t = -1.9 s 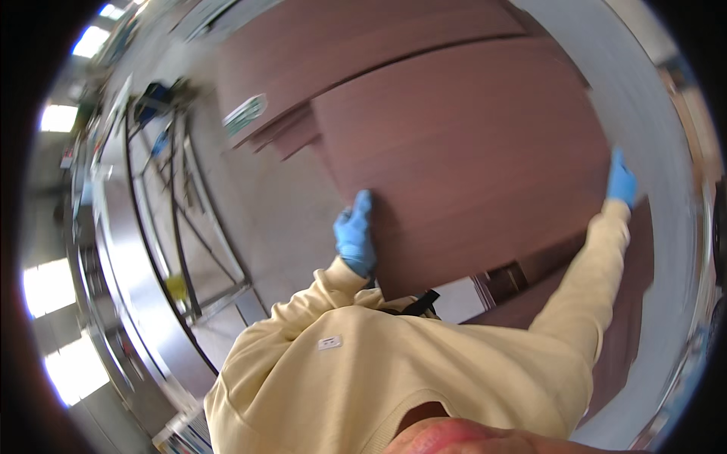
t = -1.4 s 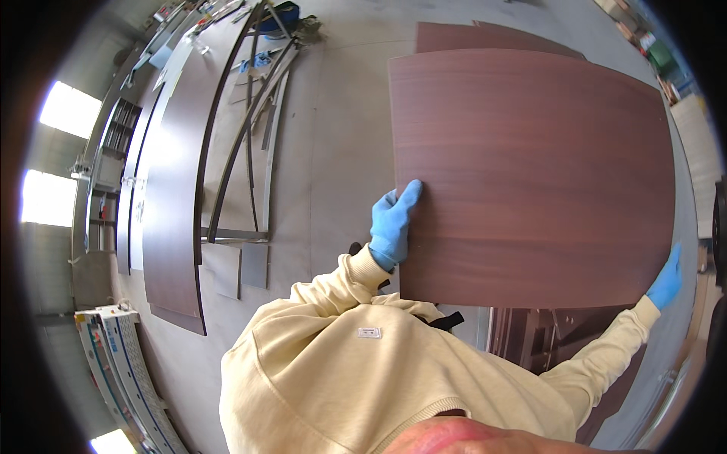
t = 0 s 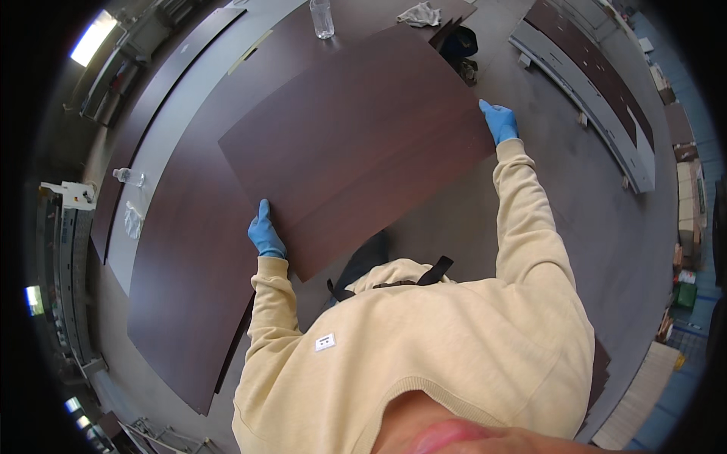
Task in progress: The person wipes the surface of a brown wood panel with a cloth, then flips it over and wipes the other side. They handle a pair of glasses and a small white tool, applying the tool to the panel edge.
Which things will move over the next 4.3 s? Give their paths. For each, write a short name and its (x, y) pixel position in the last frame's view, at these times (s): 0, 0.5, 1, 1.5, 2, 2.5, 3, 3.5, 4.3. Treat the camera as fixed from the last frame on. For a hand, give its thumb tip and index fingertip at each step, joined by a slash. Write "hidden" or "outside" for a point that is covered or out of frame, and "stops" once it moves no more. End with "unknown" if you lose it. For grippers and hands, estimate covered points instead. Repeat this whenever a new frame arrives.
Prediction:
brown wood panel: (352, 144) (346, 87) (348, 73) (355, 64) stops
white cloth: (419, 15) (419, 15) (419, 15) (419, 15) (418, 13) (419, 30) (419, 25) (414, 21) (399, 23)
left hand: (263, 197)/(271, 209) (274, 138)/(280, 152) (283, 130)/(287, 155) (279, 122)/(277, 144) (349, 75)/(334, 66) (349, 80)/(332, 68) (349, 80)/(332, 68) (349, 80)/(331, 68) (390, 15)/(386, 24)
right hand: (480, 98)/(483, 111) (437, 44)/(443, 52) (417, 35)/(424, 43) (422, 30)/(432, 38) (419, 22)/(413, 13) (422, 20)/(421, 17) (424, 32)/(417, 20) (421, 10)/(423, 12) (412, 3)/(397, 10)

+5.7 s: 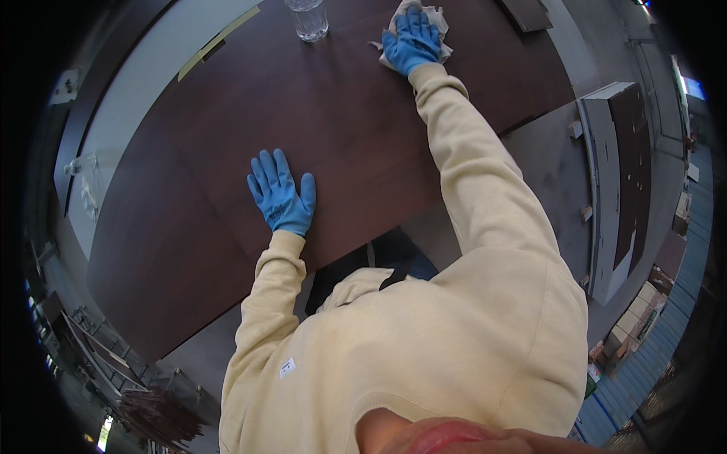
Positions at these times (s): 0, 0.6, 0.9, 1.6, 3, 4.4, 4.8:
white cloth: (416, 31) (399, 24) (453, 120) (382, 130) (475, 116) (413, 50) (415, 50)
clear plastic bottle: (308, 16) (308, 16) (308, 16) (308, 16) (308, 16) (238, 31) (134, 174)
left hand: (308, 175)/(278, 150) (305, 182)/(274, 156) (304, 184)/(272, 160) (299, 180)/(270, 155) (306, 173)/(275, 147) (261, 22)/(213, 22) (136, 156)/(126, 168)
right hand: (378, 39)/(403, 11) (377, 35)/(384, 6) (434, 146)/(439, 119) (367, 164)/(359, 141) (439, 118)/(463, 98) (386, 66)/(399, 40) (393, 61)/(404, 37)

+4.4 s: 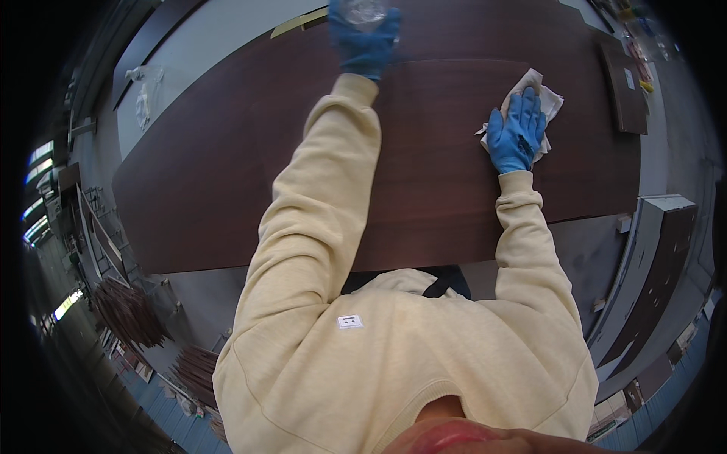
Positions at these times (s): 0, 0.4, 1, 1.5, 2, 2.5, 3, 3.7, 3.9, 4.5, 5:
white cloth: (526, 110) (527, 110) (536, 112) (274, 129) (512, 72) (452, 72) (322, 87) (310, 228) (486, 139) (452, 151) (299, 236)
clear plastic bottle: (366, 14) (202, 105) (197, 139) stops
left hand: (392, 12)/outside (210, 86)/(196, 94) (292, 185)/(255, 170) (328, 216)/(297, 191) (327, 217)/(297, 192) (330, 215)/(299, 190) (334, 255)/(298, 239) (298, 130)/(296, 109) (297, 134)/(297, 112) (299, 138)/(296, 111) (306, 144)/(296, 114)
right hand: (494, 111)/(517, 93) (502, 110)/(523, 91) (509, 113)/(530, 95) (267, 167)/(249, 146) (475, 64)/(494, 49) (422, 82)/(433, 52) (305, 108)/(294, 82) (304, 246)/(285, 233) (459, 146)/(477, 123) (426, 161)/(436, 135) (299, 262)/(281, 248)

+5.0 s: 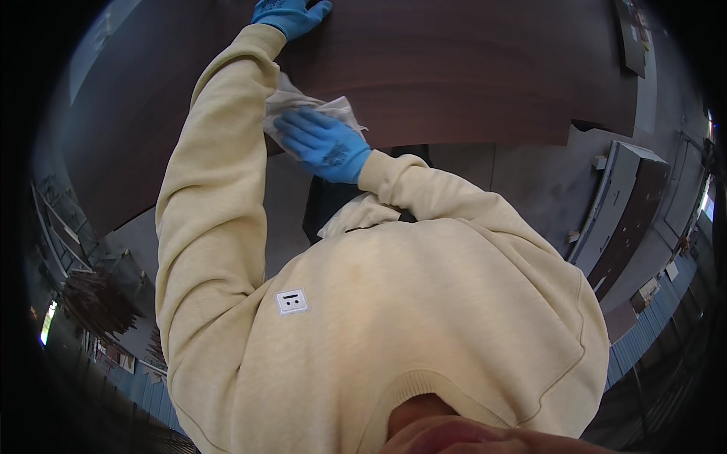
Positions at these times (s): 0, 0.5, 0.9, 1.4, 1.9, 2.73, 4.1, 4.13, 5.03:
white cloth: (304, 117) (359, 105) (525, 101) (318, 106) (319, 129) (572, 118) (562, 61) (554, 56) (397, 49)
left hand: (325, 6)/outside (325, 5)/outside (316, 6)/outside (323, 5)/outside (318, 8)/outside (309, 5)/outside (302, 11)/outside stops
right hand: (302, 152)/(279, 134) (361, 150)/(342, 128) (502, 117)/(513, 98) (322, 150)/(301, 133) (335, 163)/(313, 157) (528, 110)/(551, 102) (528, 49)/(561, 45) (508, 45)/(538, 41) (495, 32)/(495, 33)

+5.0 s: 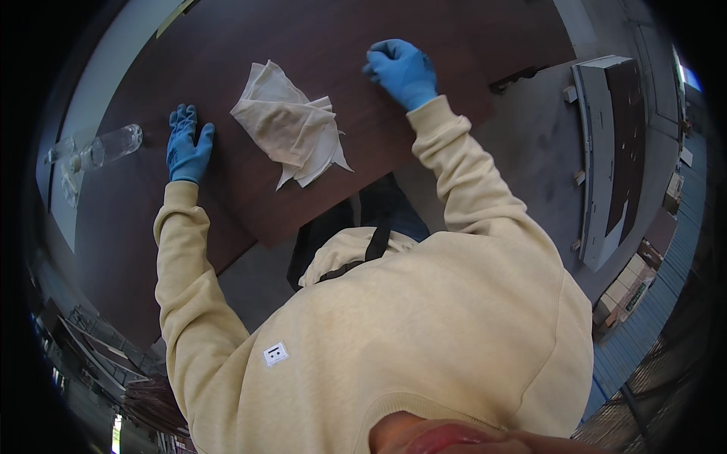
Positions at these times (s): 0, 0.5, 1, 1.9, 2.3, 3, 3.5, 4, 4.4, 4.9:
white cloth: (290, 125) (290, 125) (290, 125) (523, 112) (276, 121) outside (303, 6) (316, 14) stops
right hand: (359, 56)/(364, 54) (369, 53)/(375, 60) (366, 51)/(371, 56) (547, 114)/(549, 107) (275, 154)/(252, 140) outside (261, 43)/(253, 14) outside outside outside

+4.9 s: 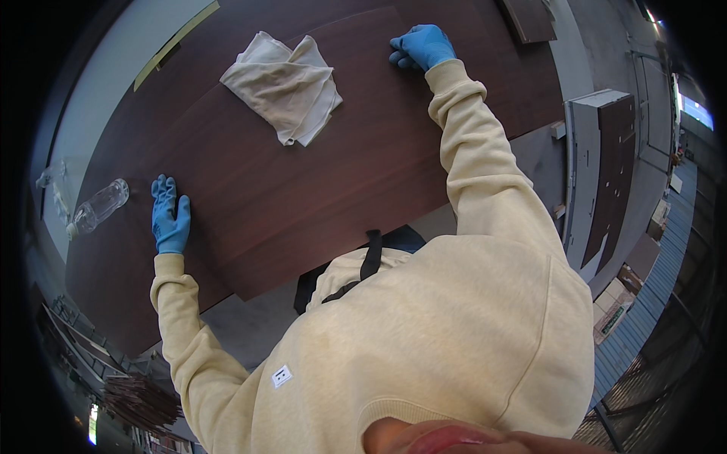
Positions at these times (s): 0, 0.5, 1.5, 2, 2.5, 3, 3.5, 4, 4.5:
white cloth: (283, 87) (283, 87) (283, 87) (283, 87) (267, 92) (357, 56) (399, 45) (384, 78) (391, 33)
right hand: (396, 42)/(400, 47) (398, 43)/(402, 48) (387, 41)/(393, 44) (401, 40)/(408, 44) (235, 149)/(222, 106) (308, 79)/(323, 41) (358, 54)/(375, 22) (357, 119)/(369, 87) (392, 48)/(387, 30)

